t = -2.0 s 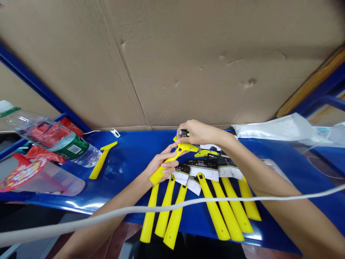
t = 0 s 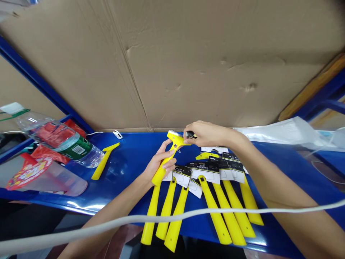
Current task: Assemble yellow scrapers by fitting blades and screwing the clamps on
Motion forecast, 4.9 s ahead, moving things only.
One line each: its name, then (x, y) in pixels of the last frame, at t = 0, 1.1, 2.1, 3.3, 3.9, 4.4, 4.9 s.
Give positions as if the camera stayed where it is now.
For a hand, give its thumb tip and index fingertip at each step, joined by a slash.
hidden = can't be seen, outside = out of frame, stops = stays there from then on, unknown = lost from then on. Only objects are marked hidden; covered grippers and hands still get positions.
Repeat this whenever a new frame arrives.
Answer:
black and yellow screwdriver: (190, 135) (186, 115) (185, 116) (183, 120) (185, 121) (188, 122) (186, 119)
right hand: (185, 142)/(185, 139) (173, 121)/(178, 107) (172, 126)/(183, 113) (175, 128)/(172, 110) (176, 130)/(173, 113) (180, 130)/(181, 120) (178, 131)/(178, 114)

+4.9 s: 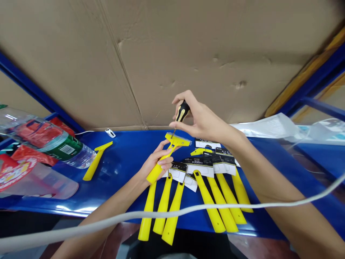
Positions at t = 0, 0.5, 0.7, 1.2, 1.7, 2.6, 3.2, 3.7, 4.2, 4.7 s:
yellow scraper with blade and clamp: (166, 155) (166, 156) (163, 156) (163, 153) (158, 150) (158, 150) (159, 152) (162, 153) (160, 153) (159, 152)
black and yellow screwdriver: (181, 114) (180, 118) (175, 121) (183, 111) (189, 108) (186, 111) (187, 116) stops
left hand: (171, 149)/(170, 140) (172, 150)/(169, 142) (170, 149)/(167, 141) (168, 146)/(166, 136) (161, 143)/(159, 130) (162, 143)/(161, 132) (164, 144)/(162, 134) (168, 146)/(165, 135) (167, 145)/(164, 134) (166, 145)/(163, 133)
right hand: (173, 126)/(173, 109) (170, 128)/(175, 115) (171, 131)/(168, 118) (175, 122)/(179, 108) (179, 119)/(184, 104) (176, 123)/(181, 106) (178, 122)/(180, 112) (178, 126)/(182, 115) (179, 127)/(185, 118) (180, 127)/(183, 116)

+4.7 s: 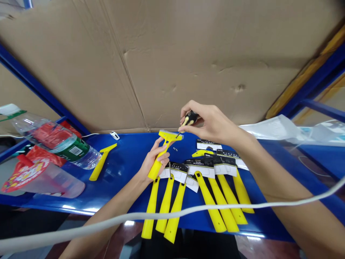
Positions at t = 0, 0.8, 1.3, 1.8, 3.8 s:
yellow scraper with blade and clamp: (161, 153) (161, 153) (163, 153) (160, 152) (152, 172)
left hand: (168, 146)/(165, 134) (167, 146)/(165, 134) (168, 147)/(165, 136) (166, 146)/(164, 134) (157, 165)/(153, 152)
right hand: (181, 128)/(184, 119) (183, 130)/(183, 120) (182, 132)/(179, 120) (181, 130)/(177, 117) unknown

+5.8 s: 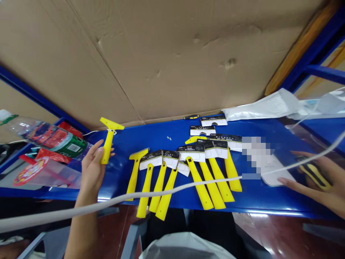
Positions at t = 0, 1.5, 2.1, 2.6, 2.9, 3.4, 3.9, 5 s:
black and yellow screwdriver: (314, 175) (316, 173) (306, 172) (317, 179) (315, 179) (309, 176) (266, 164) (295, 210)
bare yellow scraper handle: (109, 140) (184, 170) stops
yellow clamp plate: (195, 139) (195, 139) (195, 139) (193, 137) (187, 129) (171, 136) (195, 135) hidden
left hand: (104, 146)/(105, 141) (170, 132)/(169, 129) (200, 141)/(200, 136) (193, 140)/(194, 136) (190, 130)/(187, 131) (180, 142)/(179, 132) (198, 131)/(199, 129) (192, 137)/(190, 132)
right hand: (277, 177)/(290, 155) (285, 168)/(295, 161) (280, 168)/(287, 152) (287, 174)/(292, 159) (286, 175)/(293, 161) (280, 171)/(287, 155) (244, 159)/(256, 131) (268, 198)/(311, 167)

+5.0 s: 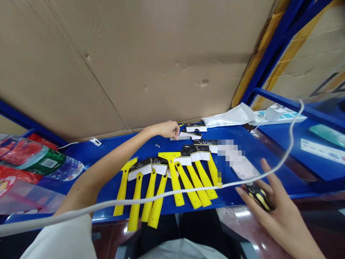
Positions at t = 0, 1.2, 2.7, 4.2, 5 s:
yellow scraper with blade and clamp: (123, 184) (123, 184) (144, 126) (168, 103) (166, 106)
black and yellow screwdriver: (258, 196) (177, 184) hidden (193, 125) (193, 127)
steel scraper blade: (182, 137) (167, 136) (180, 147) stops
left hand: (178, 143)/(177, 140) (165, 140)/(166, 139) (151, 133)/(148, 121) (174, 107)/(168, 103) (172, 109)/(168, 105)
right hand: (240, 189)/(264, 160) (170, 187)/(174, 172) unknown

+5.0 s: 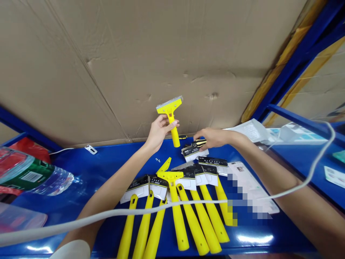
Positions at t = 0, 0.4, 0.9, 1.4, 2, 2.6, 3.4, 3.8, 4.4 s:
yellow scraper with blade and clamp: (172, 121) (174, 122) (169, 121) (185, 136) (187, 142) (173, 133) (196, 143) (183, 141) (112, 209)
black and yellow screwdriver: (199, 142) (200, 135) (202, 127) (209, 120) (212, 119) (203, 130) (195, 137) (196, 140) (186, 156)
black and white card sleeve: (195, 152) (184, 149) (179, 135) (182, 129) (184, 127) (178, 119) (171, 128) (163, 128) (112, 182)
left hand: (178, 122)/(173, 118) (181, 121)/(173, 119) (170, 112)/(168, 115) (188, 128)/(186, 124) (190, 139)/(188, 124) (173, 119)/(168, 110) (162, 102)/(180, 121) (170, 125)/(168, 119) (122, 177)/(122, 175)
right hand: (200, 151)/(196, 146) (194, 144)/(195, 142) (194, 133)/(196, 131) (195, 123)/(199, 121) (196, 123)/(202, 122) (186, 146)/(183, 135) (184, 145)/(178, 136) (185, 153)/(184, 141) (185, 167)/(182, 158)

